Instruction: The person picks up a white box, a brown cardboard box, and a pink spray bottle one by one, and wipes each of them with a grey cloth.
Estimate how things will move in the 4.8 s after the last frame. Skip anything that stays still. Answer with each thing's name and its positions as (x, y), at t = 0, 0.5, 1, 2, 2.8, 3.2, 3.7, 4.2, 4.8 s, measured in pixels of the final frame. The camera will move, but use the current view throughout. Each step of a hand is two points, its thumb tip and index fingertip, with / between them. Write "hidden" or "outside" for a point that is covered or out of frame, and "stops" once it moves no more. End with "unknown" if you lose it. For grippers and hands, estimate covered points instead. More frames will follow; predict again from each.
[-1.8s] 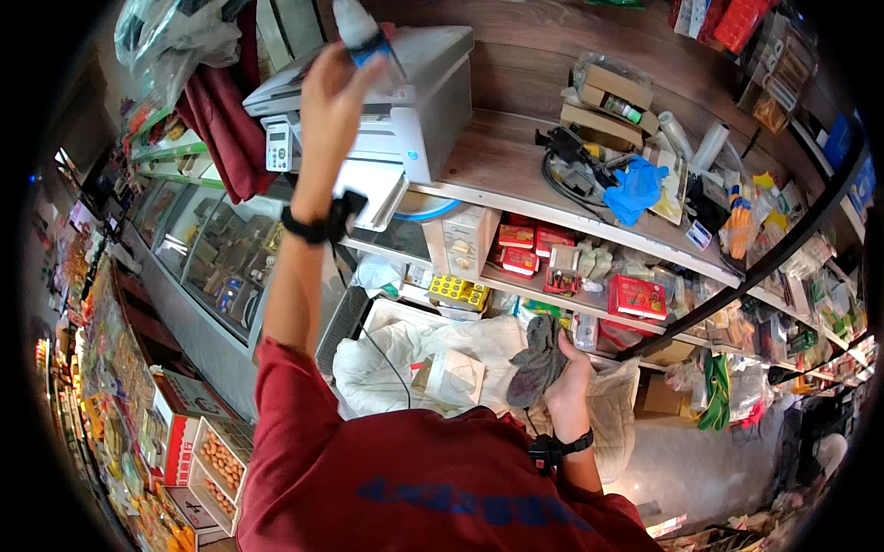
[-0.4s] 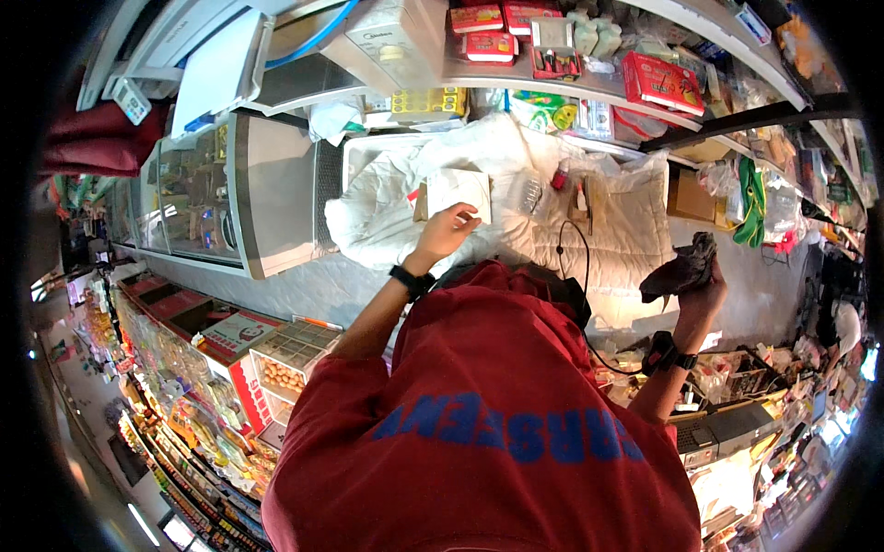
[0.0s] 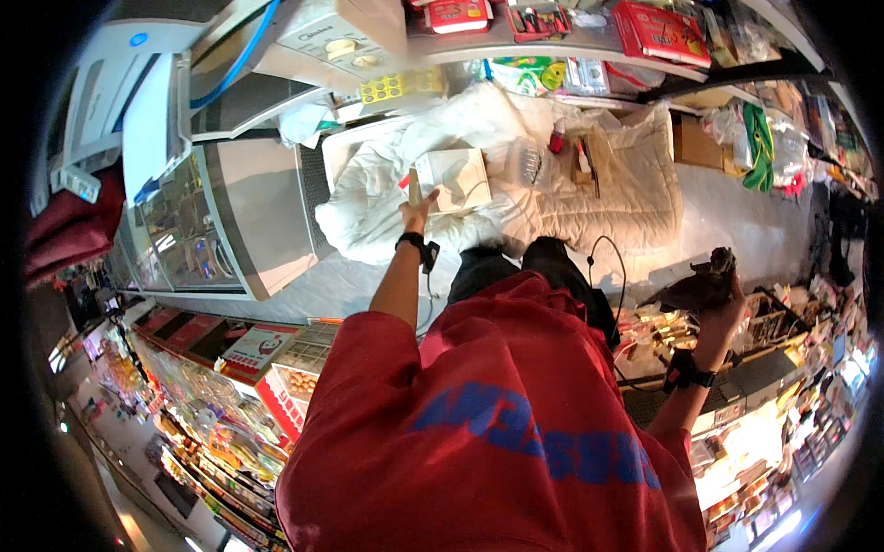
grey cloth: (698, 286) (694, 333) (686, 320) (531, 228) (557, 221) (477, 268) (416, 221) (445, 195) outside
white box with green print: (453, 181) (454, 179) (453, 179) (447, 208) (437, 214) (427, 231) (379, 189) (390, 172) (424, 135)
left hand: (438, 191)/(410, 202) (444, 190)/(438, 187) (452, 192)/(428, 192) (385, 273)/(420, 229) (354, 285)/(401, 216) (343, 296)/(382, 233) (318, 274)/(354, 215) (329, 240)/(370, 189) (339, 205)/(400, 161)
right hand: (733, 273)/(720, 256) (724, 325)/(716, 307) (719, 309)/(711, 290) (529, 280)/(561, 205) (559, 236)/(551, 162) (518, 277)/(457, 255) (457, 243)/(394, 204) (474, 221)/(438, 155) (529, 2)/outside

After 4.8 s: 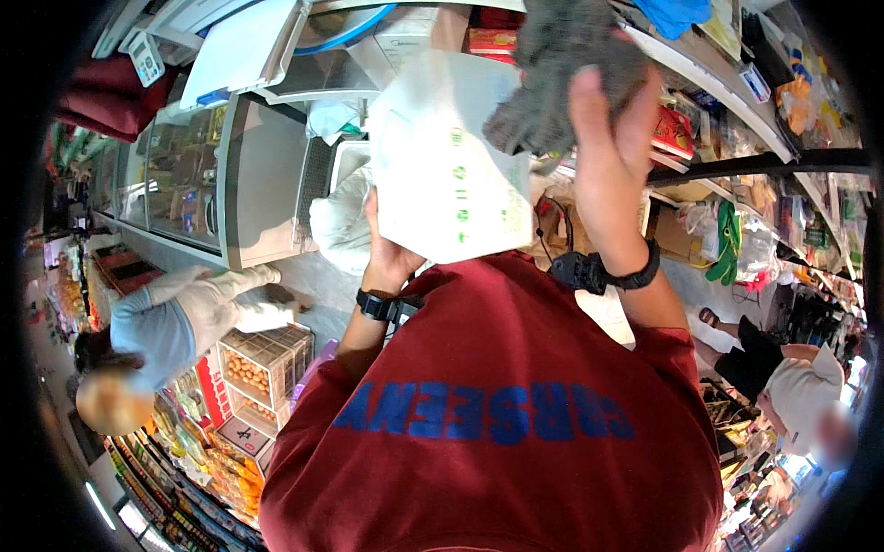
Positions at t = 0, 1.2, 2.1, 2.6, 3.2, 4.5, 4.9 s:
grey cloth: (564, 72) (504, 166) (631, 212) (573, 252) (529, 179) (505, 210) (490, 200)
white box with green print: (449, 156) (452, 130) (461, 167) (453, 168) (503, 199) (489, 172) (522, 201)
left hand: (366, 186)/(424, 169) (378, 173)/(435, 160) (374, 184)/(414, 169) (392, 203)/(403, 178) (456, 225)/(439, 187) (434, 193)/(432, 171) (462, 225)/(447, 189)
right hand: (572, 81)/(588, 42) (517, 220)/(505, 193) (624, 210)/(677, 167) (563, 239)/(564, 213) (528, 214)/(535, 184) (518, 243)/(508, 223) (510, 231)/(493, 213)

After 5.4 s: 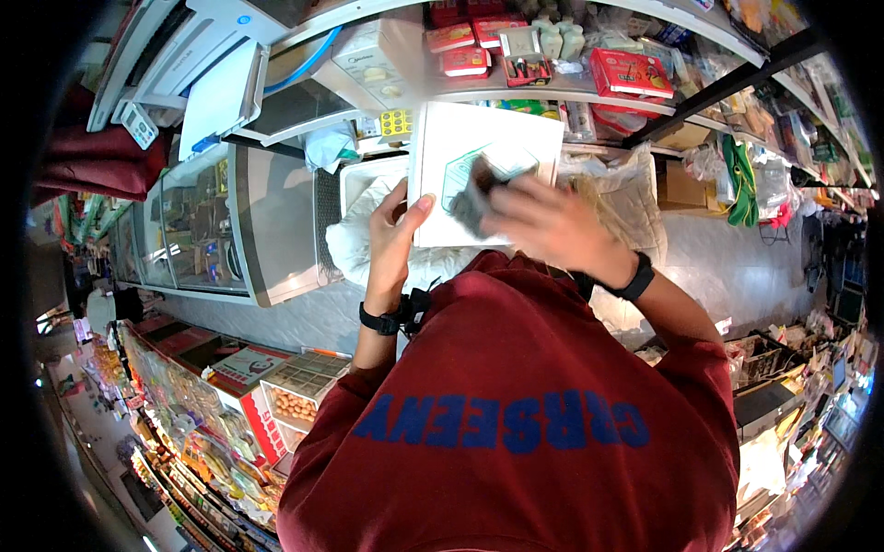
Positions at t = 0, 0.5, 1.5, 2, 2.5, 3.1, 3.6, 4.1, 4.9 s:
grey cloth: (483, 196) (531, 187) (547, 167) (540, 168) (534, 177) (461, 208) (459, 210) (459, 202) (508, 125)
white box with green print: (483, 171) (471, 163) (459, 170) (448, 178) (447, 192) (488, 144) (474, 119) (487, 103) (475, 95)
left hand: (428, 200)/(424, 179) (413, 193)/(416, 175) (399, 203)/(411, 187) (390, 217)/(401, 197) (385, 231)/(399, 209) (424, 181)/(447, 173) (391, 177)/(435, 159) (404, 171)/(462, 147) (413, 150)/(479, 140)
right hand: (515, 225)/(493, 215) (548, 217)/(536, 196) (556, 205)/(541, 158) (553, 210)/(533, 157) (549, 221)/(525, 173) (483, 248)/(462, 222) (464, 246)/(440, 228) (475, 232)/(449, 215) (513, 164)/(509, 121)

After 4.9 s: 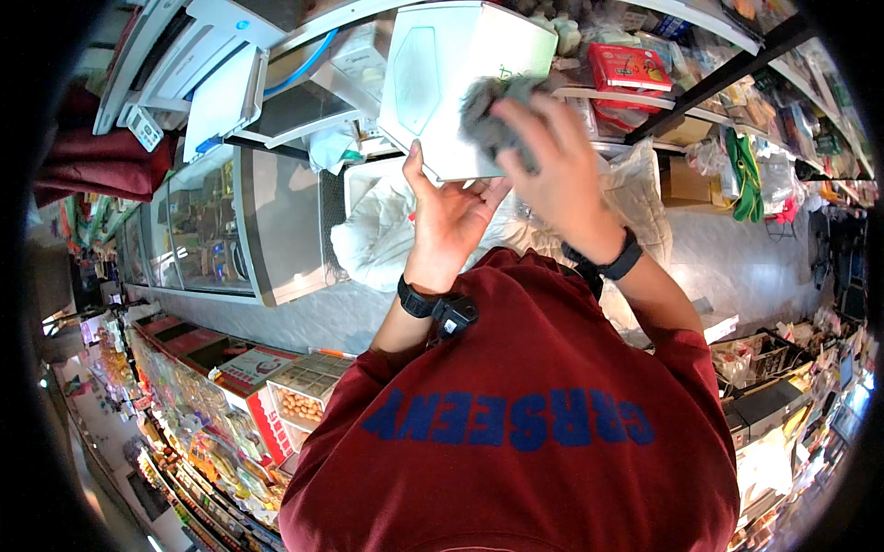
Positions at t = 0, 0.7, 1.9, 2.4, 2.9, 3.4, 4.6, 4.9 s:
grey cloth: (497, 119) (459, 202) (485, 193) (527, 99) (597, 38) (549, 128) (500, 155) (496, 161)
white box with green print: (466, 91) (487, 77) (478, 88) (480, 95) (506, 99) (456, 146) (429, 173) (437, 172)
left hand: (406, 146)/(472, 136) (424, 133)/(493, 120) (418, 143)/(475, 134) (422, 147)/(488, 138) (403, 169)/(476, 150) (420, 197)/(426, 169) (501, 241)/(399, 156) (494, 236)/(401, 172)
right hand: (504, 157)/(496, 114) (495, 220)/(466, 205) (510, 226)/(481, 203) (537, 144)/(547, 105) (606, 79)/(603, 48) (539, 155)/(556, 104) (508, 196)/(502, 147) (506, 206)/(493, 163)

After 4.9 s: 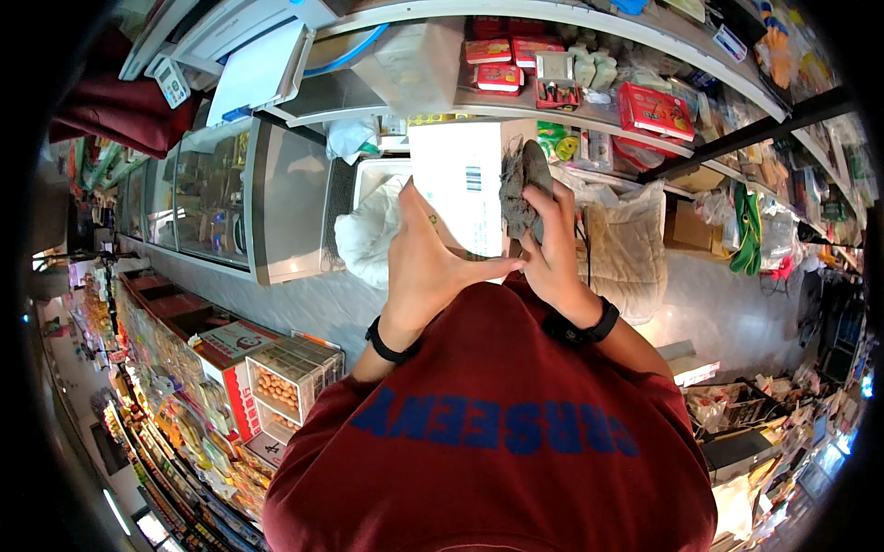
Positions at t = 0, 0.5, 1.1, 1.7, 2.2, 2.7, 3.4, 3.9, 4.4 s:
grey cloth: (524, 188) (518, 173) (500, 210) (558, 133) (550, 153) (557, 195) (490, 153) (594, 148) (522, 210)
white box with green print: (467, 188) (484, 182) (489, 171) (510, 213) (499, 211) (490, 202) (495, 217) (524, 238) (510, 194)
left hand: (512, 259)/(432, 181) (507, 248)/(452, 175) (478, 236)/(444, 170) (490, 260)/(461, 181) (473, 251)/(453, 192) (472, 251)/(440, 182) (486, 258)/(455, 192) (487, 270)/(475, 209) (480, 237)/(463, 187)
right hand: (524, 231)/(521, 189) (536, 210)/(521, 169) (535, 236)/(508, 205) (579, 154)/(571, 117) (572, 188)/(558, 153) (584, 205)/(569, 171) (515, 179)/(489, 142) (592, 140)/(598, 114) (532, 264)/(531, 234)

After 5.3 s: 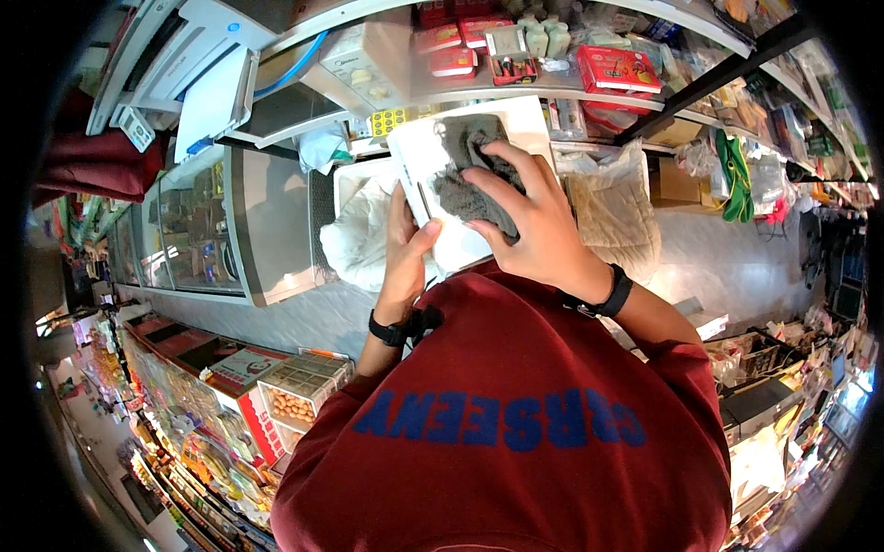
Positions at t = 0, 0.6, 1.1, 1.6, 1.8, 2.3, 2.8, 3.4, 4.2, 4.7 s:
grey cloth: (478, 175) (467, 303) (466, 280) (467, 192) (460, 159) (482, 129) (433, 145) (416, 148) (449, 136) (495, 208)
white box with green print: (472, 179) (460, 175) (436, 166) (437, 188) (422, 192) (412, 197) (410, 188) (436, 182) (412, 158) (401, 150)
left hand: (438, 221)/(417, 173) (393, 194)/(417, 184) (361, 186)/(397, 171) (371, 206)/(390, 180) (356, 218)/(369, 184) (353, 223)/(346, 181) (376, 213)/(353, 174) (368, 211)/(376, 175) (345, 186)/(361, 161) (326, 177)/(352, 157)
right hand: (482, 224)/(473, 179) (486, 342)/(482, 320) (498, 285)/(470, 278) (499, 228)/(470, 211) (487, 192)/(464, 166) (499, 146)/(487, 118) (457, 177)/(438, 145) (438, 179)/(417, 151) (465, 179)/(447, 132) (516, 242)/(500, 208)

